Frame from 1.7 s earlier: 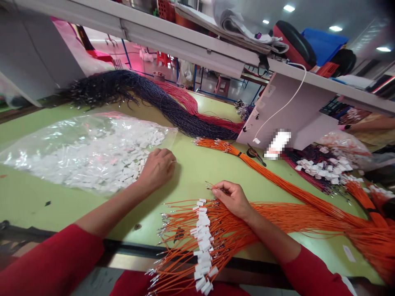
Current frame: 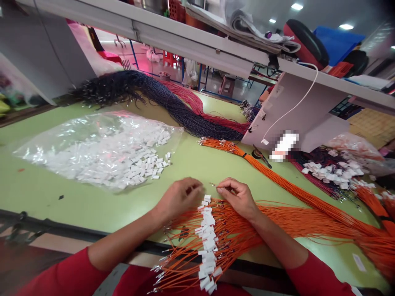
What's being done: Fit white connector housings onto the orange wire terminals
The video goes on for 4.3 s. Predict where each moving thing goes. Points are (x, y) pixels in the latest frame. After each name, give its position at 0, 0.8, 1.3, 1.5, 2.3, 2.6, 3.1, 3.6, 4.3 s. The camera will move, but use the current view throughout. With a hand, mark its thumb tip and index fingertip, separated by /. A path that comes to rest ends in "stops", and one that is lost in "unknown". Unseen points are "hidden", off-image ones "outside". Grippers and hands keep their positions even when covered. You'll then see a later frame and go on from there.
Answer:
white connector housing: hidden hidden hidden hidden hidden hidden hidden (202, 182) (211, 193)
left hand: (200, 186)/(201, 187) (208, 188)/(207, 187) (208, 188)/(207, 192) (208, 188)/(207, 193) (212, 193)/(209, 198) (205, 193)/(205, 198) (162, 164)/(167, 163) (201, 184)/(201, 183) (212, 197)/(211, 195)
right hand: (217, 189)/(217, 192) (216, 191)/(214, 194) (216, 196)/(212, 198) (216, 197)/(212, 199) (213, 201)/(212, 204) (213, 193)/(212, 196) (214, 192)/(216, 193) (215, 192)/(216, 194) (219, 196)/(218, 201)

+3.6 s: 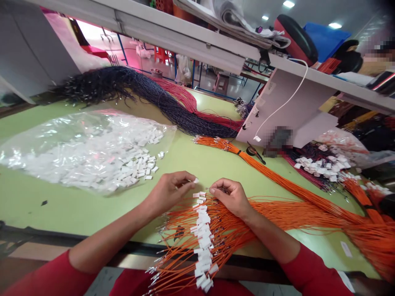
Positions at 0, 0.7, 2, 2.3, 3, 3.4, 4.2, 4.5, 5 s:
orange wire bundle with white connectors: (233, 225) (233, 225) (242, 219) (245, 209) (256, 198) (252, 196) (251, 198) (249, 199) (250, 196)
black tape roll: (252, 150) (252, 150) (252, 150) (252, 150) (252, 150) (252, 150) (252, 150) (251, 150) (254, 197)
white connector housing: (196, 181) (205, 192) (202, 190) hidden hidden hidden hidden hidden hidden
left hand: (195, 183)/(195, 182) (206, 195)/(205, 194) (209, 193)/(206, 184) (245, 220)/(238, 193) (246, 208)/(251, 194) (240, 209)/(237, 205) (240, 210)/(238, 205) (236, 208)/(239, 206) unknown
right hand: (209, 190)/(211, 192) (213, 193)/(212, 199) (258, 239)/(247, 196) (257, 214)/(249, 200) (259, 202)/(256, 198) (257, 180)/(257, 172) (259, 156)/(261, 152) (250, 153)/(249, 152) (260, 204)/(258, 199)

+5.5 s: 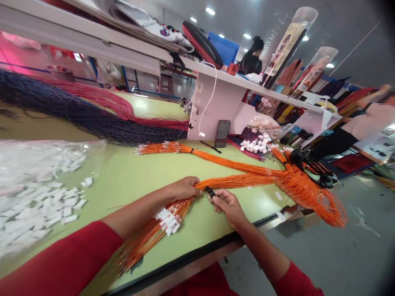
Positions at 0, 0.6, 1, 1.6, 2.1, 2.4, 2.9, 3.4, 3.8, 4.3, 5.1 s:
orange wire bundle with white connectors: (207, 184) (208, 184) (209, 183) (212, 183) (216, 198) (214, 194) (212, 186) (209, 182) (210, 185) (211, 187) (207, 189)
black tape roll: (210, 194) (210, 194) (210, 196) (212, 194) (203, 187) (204, 177) (214, 203) (206, 173) (210, 199) (211, 198) (203, 144)
left hand: (203, 195)/(202, 192) (204, 189)/(201, 190) (212, 190)/(202, 189) (207, 188)/(203, 189) (208, 204)/(206, 199) (203, 200)/(205, 197) (211, 191)/(204, 194) (204, 192)/(206, 186) (210, 192)/(204, 192) (214, 192)/(203, 197) (199, 195)/(199, 193)
right hand: (213, 197)/(213, 199) (211, 199)/(212, 200) (211, 200)/(212, 200) (211, 192)/(213, 193) (200, 192)/(201, 190) (203, 174)/(206, 166) (225, 208)/(222, 204) (204, 173)/(210, 165) (211, 198)/(212, 194) (211, 200)/(208, 204) (196, 150)/(198, 143)

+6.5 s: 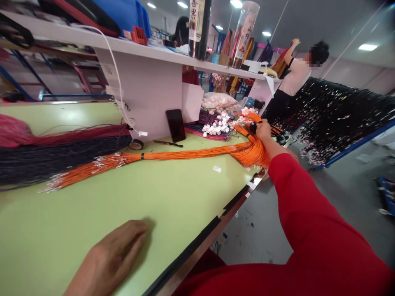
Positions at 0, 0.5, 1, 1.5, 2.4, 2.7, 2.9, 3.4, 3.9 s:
orange wire bundle with white connectors: (256, 136) (252, 139) (246, 134) stops
orange wire bundle with bare terminals: (167, 156) (167, 156) (168, 157) (172, 199) (158, 206) (160, 205) (159, 204) (161, 202) (162, 201)
black-handled knife: (170, 143) (170, 143) (170, 143) (170, 143) (168, 150) (156, 180) (161, 199) (173, 190) (163, 148)
black tape band: (143, 156) (143, 156) (143, 156) (153, 213) (150, 210) stops
left hand: (143, 239)/(149, 231) (146, 235)/(151, 232) (133, 233)/(142, 235) (87, 266)/(89, 236) (101, 277)/(94, 230) (127, 242)/(126, 218) (134, 222)/(135, 218) (129, 219)/(135, 220) (132, 221)/(136, 219)
right hand: (259, 125)/(262, 123) (255, 128)/(256, 134) (157, 158)/(152, 152) (157, 213)/(153, 208) (175, 149)/(175, 150) (161, 177)/(157, 179) (165, 197)/(167, 197) (173, 191)/(177, 193) (165, 147)/(166, 147)

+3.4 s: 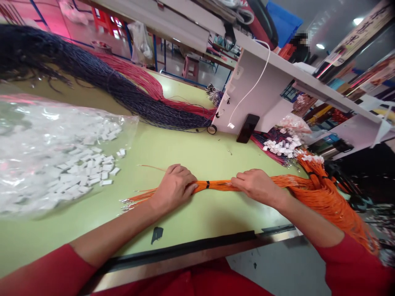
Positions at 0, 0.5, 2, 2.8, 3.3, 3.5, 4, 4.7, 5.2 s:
orange wire bundle with bare terminals: (223, 186) (224, 186) (226, 172) (234, 168) (231, 168) (229, 164) (216, 180) (208, 180) (209, 183)
black-handled knife: (233, 183) (229, 143) stops
black tape band: (208, 185) (208, 185) (212, 163) (206, 166) (205, 176) (205, 178) (75, 255) outside hidden
left hand: (196, 182)/(197, 186) (198, 185)/(198, 185) (211, 167)/(213, 167) (211, 156)/(210, 160) (207, 158)/(206, 156) (205, 170)/(203, 176) (60, 251)/(55, 257) outside unknown
right hand: (233, 183)/(232, 186) (232, 142)/(231, 142) (214, 169)/(217, 171) (222, 166)/(221, 168) (222, 170)/(221, 171) (221, 166)/(222, 168) (208, 183)/(209, 184) (201, 187)/(200, 175) (200, 192)/(198, 176)

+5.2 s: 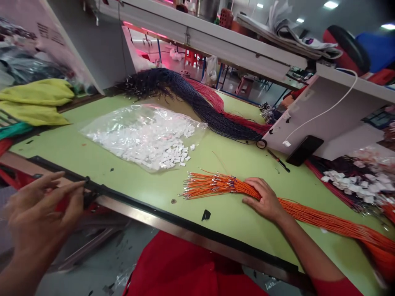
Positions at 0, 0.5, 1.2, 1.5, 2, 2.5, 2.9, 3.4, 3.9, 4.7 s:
right hand: (243, 197)/(244, 182) (241, 188)/(240, 179) (238, 188)/(242, 193) (239, 184)/(242, 193) (237, 186)/(240, 180) (218, 199)/(224, 196) (218, 201)/(225, 197) (216, 206)/(221, 197) (221, 192)/(222, 198) (221, 201)/(222, 200)

